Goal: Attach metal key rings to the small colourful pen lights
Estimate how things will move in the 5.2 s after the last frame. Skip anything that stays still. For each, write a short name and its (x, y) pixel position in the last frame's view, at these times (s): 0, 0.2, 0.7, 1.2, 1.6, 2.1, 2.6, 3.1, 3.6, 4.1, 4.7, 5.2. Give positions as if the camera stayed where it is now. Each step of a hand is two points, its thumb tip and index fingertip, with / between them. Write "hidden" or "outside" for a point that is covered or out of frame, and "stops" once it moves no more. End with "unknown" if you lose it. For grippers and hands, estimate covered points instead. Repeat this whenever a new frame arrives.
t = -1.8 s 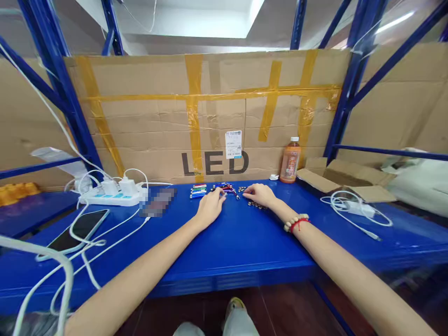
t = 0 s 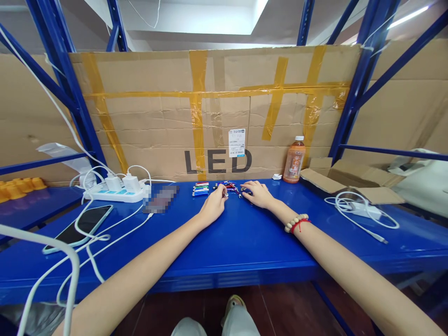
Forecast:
right hand: (243, 192)/(240, 187) (242, 193)/(239, 189) (245, 193)/(243, 194) (247, 194)/(245, 194) (245, 195)/(245, 196) (244, 194)/(242, 195) (241, 196)/(238, 194) (240, 197)/(238, 195) (236, 197)/(233, 193) (234, 200)/(233, 200) (231, 191)/(231, 194) (229, 188)/(227, 190)

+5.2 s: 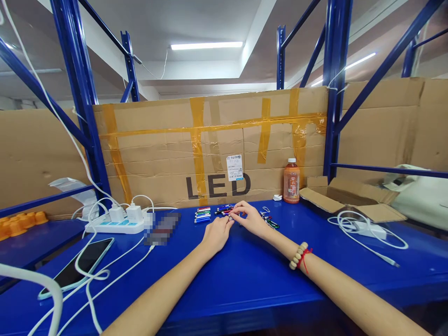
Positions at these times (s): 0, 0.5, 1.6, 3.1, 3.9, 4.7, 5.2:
silver wire clip: (266, 208) (266, 208) hidden (267, 208) (267, 214) (231, 229) (234, 232)
right hand: (231, 214)/(230, 216) (231, 215)/(230, 217) (254, 201)/(250, 199) (268, 209)/(266, 209) (270, 215)/(272, 216) (235, 228)/(235, 230) (240, 223)/(237, 221)

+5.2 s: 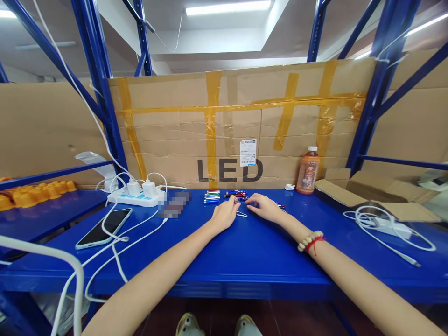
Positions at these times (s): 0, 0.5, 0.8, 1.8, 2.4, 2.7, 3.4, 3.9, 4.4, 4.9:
small metal key ring: hidden hidden hidden (247, 207) (248, 208) (248, 202) (246, 197) (244, 196) (244, 199) (245, 201)
left hand: (239, 203)/(237, 205) (240, 203)/(237, 204) (240, 203)/(238, 206) (240, 204)/(238, 206) (241, 204)/(238, 206) (241, 203)/(237, 209) (245, 204)/(243, 208) (242, 203)/(244, 205) (242, 203)/(246, 196) (243, 204)/(246, 205)
right hand: (248, 207)/(245, 205) (251, 209)/(246, 207) (248, 210)/(247, 209) (248, 210)/(247, 208) (248, 210)/(248, 207) (248, 205)/(248, 199) (247, 192)/(243, 192) (244, 195)/(244, 196) (244, 201)/(243, 200) (245, 205)/(244, 203)

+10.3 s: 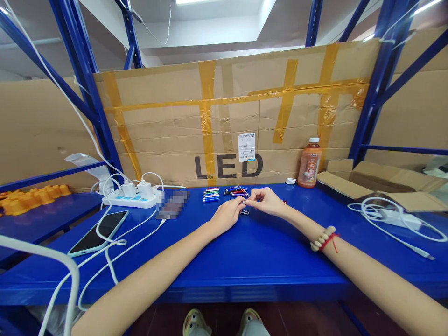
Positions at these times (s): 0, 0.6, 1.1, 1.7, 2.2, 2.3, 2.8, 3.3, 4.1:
left hand: (244, 205)/(246, 206) (243, 203)/(245, 202) (244, 203)/(245, 200) (244, 203)/(247, 194) (240, 198)/(243, 196) (241, 198)/(243, 199) (245, 202)/(246, 206) stops
right hand: (244, 202)/(253, 205) (243, 200)/(250, 204) (244, 198)/(246, 202) (246, 199)/(248, 202) (245, 196)/(243, 190) (246, 198)/(241, 192) (247, 203)/(247, 201) (250, 203)/(254, 204) (246, 201)/(253, 206)

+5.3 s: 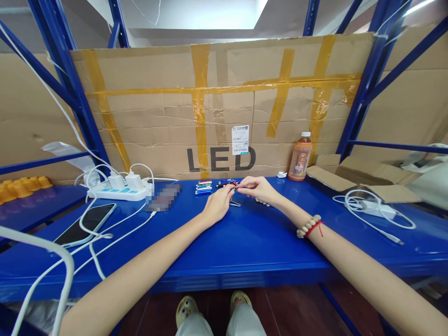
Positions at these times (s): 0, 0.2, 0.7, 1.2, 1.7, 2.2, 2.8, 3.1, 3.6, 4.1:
right hand: (238, 191)/(236, 188) (238, 192)/(234, 185) (240, 197)/(244, 197) (238, 197)/(245, 198) (235, 194)/(243, 197) (234, 193)/(239, 196) (238, 191)/(240, 196) (238, 191)/(236, 187) (240, 198)/(242, 197) (239, 199)/(243, 198)

